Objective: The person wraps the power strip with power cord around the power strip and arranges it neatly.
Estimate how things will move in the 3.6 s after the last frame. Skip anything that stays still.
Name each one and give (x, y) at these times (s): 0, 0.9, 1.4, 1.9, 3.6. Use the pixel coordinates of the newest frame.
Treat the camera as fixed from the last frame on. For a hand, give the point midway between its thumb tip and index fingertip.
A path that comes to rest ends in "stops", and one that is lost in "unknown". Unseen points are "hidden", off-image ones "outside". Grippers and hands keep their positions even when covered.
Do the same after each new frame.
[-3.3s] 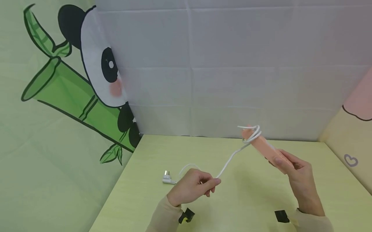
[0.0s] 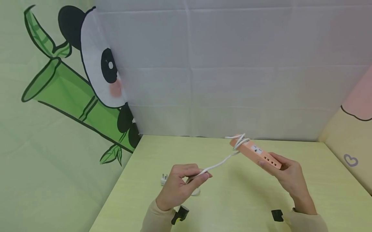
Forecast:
pink power strip with white cord: (255, 153) (248, 160) (244, 166) (240, 178) (244, 213)
left hand: (203, 177) (201, 175) (202, 176) (198, 171) (196, 161)
right hand: (260, 157) (252, 161) (248, 167) (245, 178) (249, 207)

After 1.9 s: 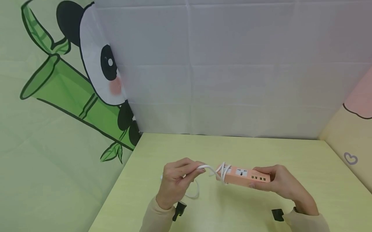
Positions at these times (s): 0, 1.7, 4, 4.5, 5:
pink power strip with white cord: (242, 177) (245, 212) (277, 174) (277, 159) (275, 148)
left hand: (199, 170) (197, 159) (210, 170) (213, 173) (214, 179)
right hand: (246, 176) (251, 206) unknown

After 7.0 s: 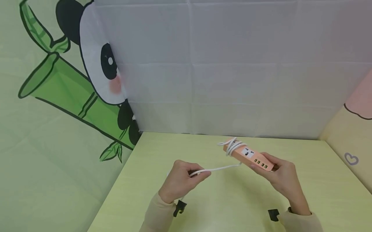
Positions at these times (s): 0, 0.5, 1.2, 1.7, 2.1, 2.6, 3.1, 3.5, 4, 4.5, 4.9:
pink power strip with white cord: (248, 156) (244, 161) (240, 167) (240, 173) (240, 176) (237, 182) (237, 185) (237, 187) (236, 192) stops
left hand: (205, 175) (203, 171) (202, 167) (201, 169) (199, 165) (198, 165) (196, 160) (195, 157) (193, 152) (190, 152) (189, 150)
right hand: (250, 160) (247, 164) (243, 168) (242, 173) (241, 178) (240, 184) (240, 187) (240, 190) (240, 194) stops

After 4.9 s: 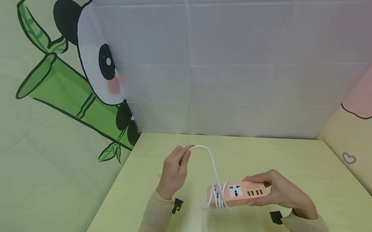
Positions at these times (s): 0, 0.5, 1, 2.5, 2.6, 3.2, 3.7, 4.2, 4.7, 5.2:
pink power strip with white cord: (236, 193) (236, 193) (239, 196) (255, 154) (255, 152) (256, 150) (257, 157) (259, 155) (259, 154) (263, 144)
left hand: (188, 150) (187, 150) (197, 157) (216, 179) (215, 177) (206, 178) (198, 182) (194, 180) (193, 177) (197, 168)
right hand: (240, 193) (239, 193) (243, 194) (259, 156) (259, 154) (260, 154) (262, 162) (264, 160) (266, 159) (268, 150)

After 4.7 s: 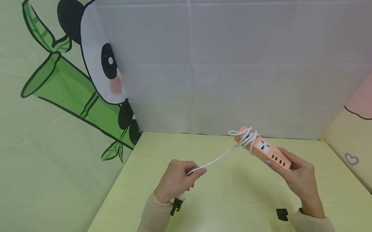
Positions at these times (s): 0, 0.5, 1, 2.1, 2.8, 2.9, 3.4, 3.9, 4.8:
pink power strip with white cord: (262, 150) (266, 141) (261, 139) (255, 147) (257, 151) (257, 151) (256, 150) (250, 153) (243, 163)
left hand: (199, 173) (202, 165) (208, 158) (203, 160) (193, 154) (193, 154) (189, 151) (179, 152) (189, 158)
right hand: (269, 155) (270, 147) (264, 144) (258, 151) (260, 155) (260, 155) (259, 154) (254, 156) (246, 165)

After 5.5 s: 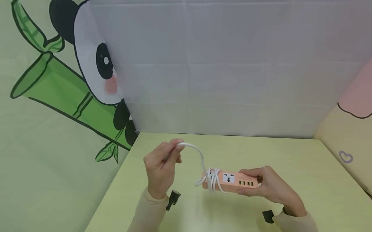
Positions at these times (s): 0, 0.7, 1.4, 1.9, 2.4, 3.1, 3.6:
pink power strip with white cord: (230, 181) (237, 184) (239, 185) (239, 181) (240, 180) (241, 174) (243, 168)
left hand: (179, 146) (194, 123) (203, 136) (207, 152) (206, 169) (208, 188) (214, 189)
right hand: (232, 184) (240, 186) (243, 184) (244, 180) (244, 180) (245, 174) (247, 167)

